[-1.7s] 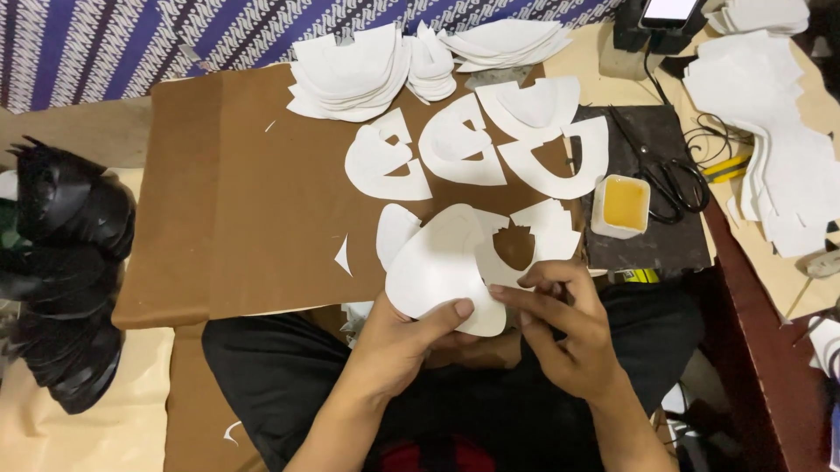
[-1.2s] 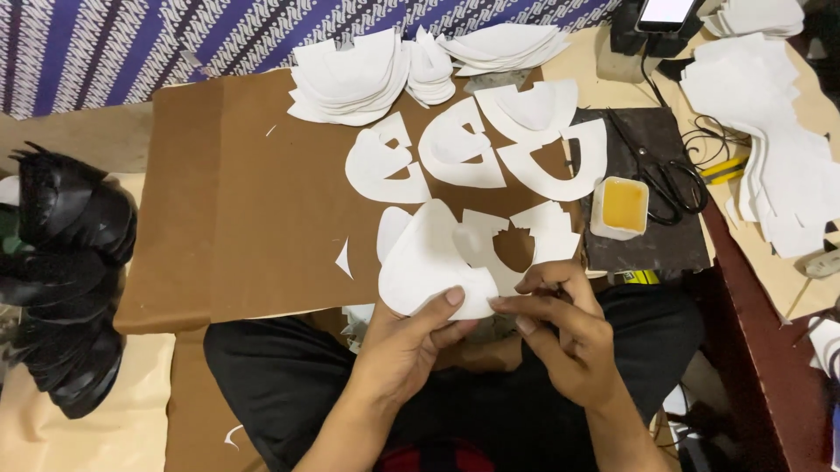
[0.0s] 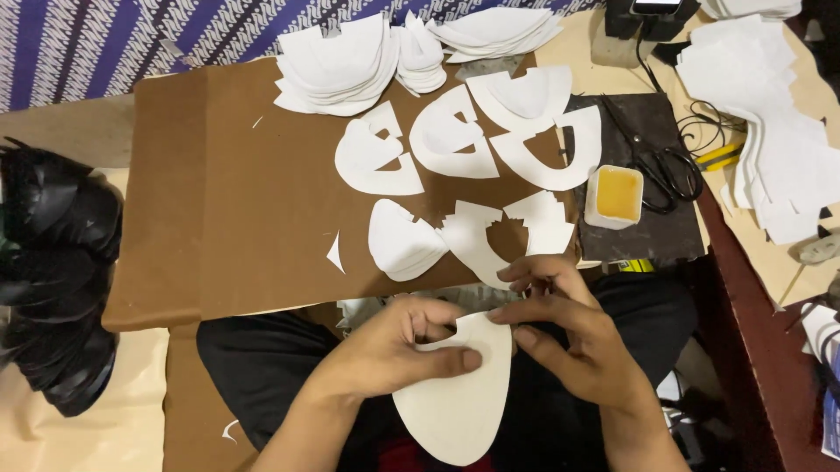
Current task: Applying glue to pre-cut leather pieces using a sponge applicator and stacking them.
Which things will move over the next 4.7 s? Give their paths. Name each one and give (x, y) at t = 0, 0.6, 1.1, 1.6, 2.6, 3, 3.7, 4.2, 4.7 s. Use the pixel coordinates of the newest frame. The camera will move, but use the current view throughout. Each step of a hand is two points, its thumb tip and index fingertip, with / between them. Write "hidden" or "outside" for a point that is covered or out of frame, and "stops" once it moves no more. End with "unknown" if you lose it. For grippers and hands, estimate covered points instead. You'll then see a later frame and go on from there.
white notched toe piece: (455, 387) (459, 355) (459, 335) (456, 317) (447, 297) (463, 340) (454, 351) (446, 321) (454, 343)
left hand: (481, 361)/(478, 364) (468, 324)/(478, 311) (458, 300)/(457, 317) (449, 314)/(464, 279) (450, 293)/(475, 280) (474, 324)/(479, 306) (468, 312)/(476, 313) (456, 284)/(469, 276) (436, 315)/(429, 301)
right hand: (520, 328)/(496, 318) (519, 328)/(494, 312) (525, 331)/(495, 317) (529, 326)/(502, 309) (495, 309)/(538, 254) (495, 335)/(518, 271) (507, 320)/(490, 310) (515, 332)/(499, 319) (518, 341)/(516, 327)

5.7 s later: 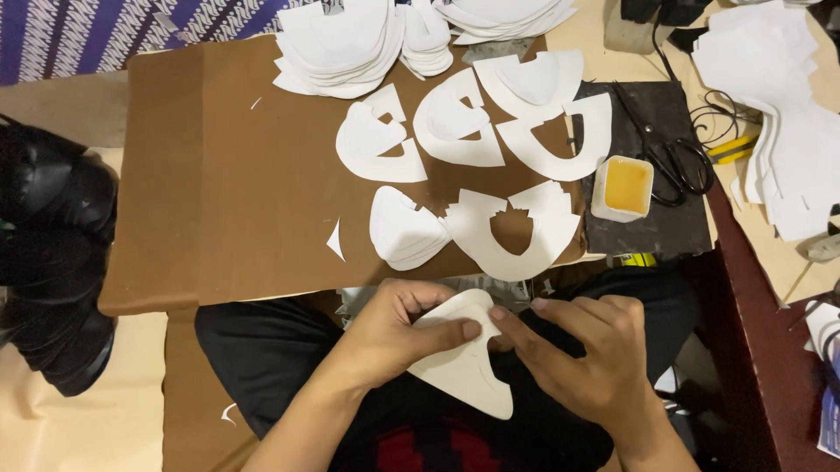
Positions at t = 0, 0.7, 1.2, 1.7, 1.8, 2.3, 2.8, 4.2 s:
white notched toe piece: (462, 354) (465, 340) (464, 356) (488, 269) (500, 238) (556, 135) stops
left hand: (481, 326)/(483, 326) (478, 314)/(477, 318) (480, 326)/(477, 316) (463, 255)/(464, 249) (454, 250)/(443, 238) (483, 252)/(476, 245) (612, 219)/(597, 153) (545, 215)/(529, 172)
right hand: (498, 323)/(493, 316) (556, 323)/(518, 317) (554, 280)/(516, 262) (492, 279)/(547, 230) (509, 250)/(564, 198) (625, 134)/(682, 73) (664, 220)/(667, 198) (579, 272)/(610, 265)

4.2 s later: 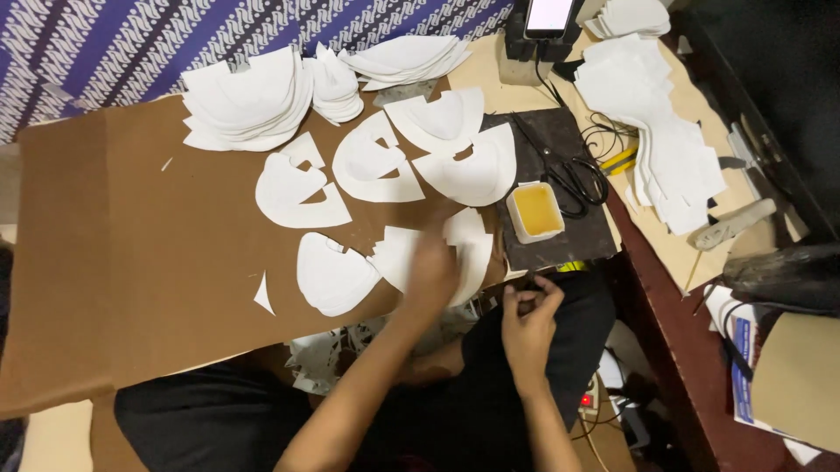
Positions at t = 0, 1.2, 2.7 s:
stack of white notched toe pieces: (335, 274) (365, 269) (444, 255)
left hand: (469, 241)/(449, 203) (385, 263)/(360, 254) (444, 266)/(412, 233)
right hand: (511, 290)/(538, 280) (387, 282)/(422, 252) (466, 265)/(525, 235)

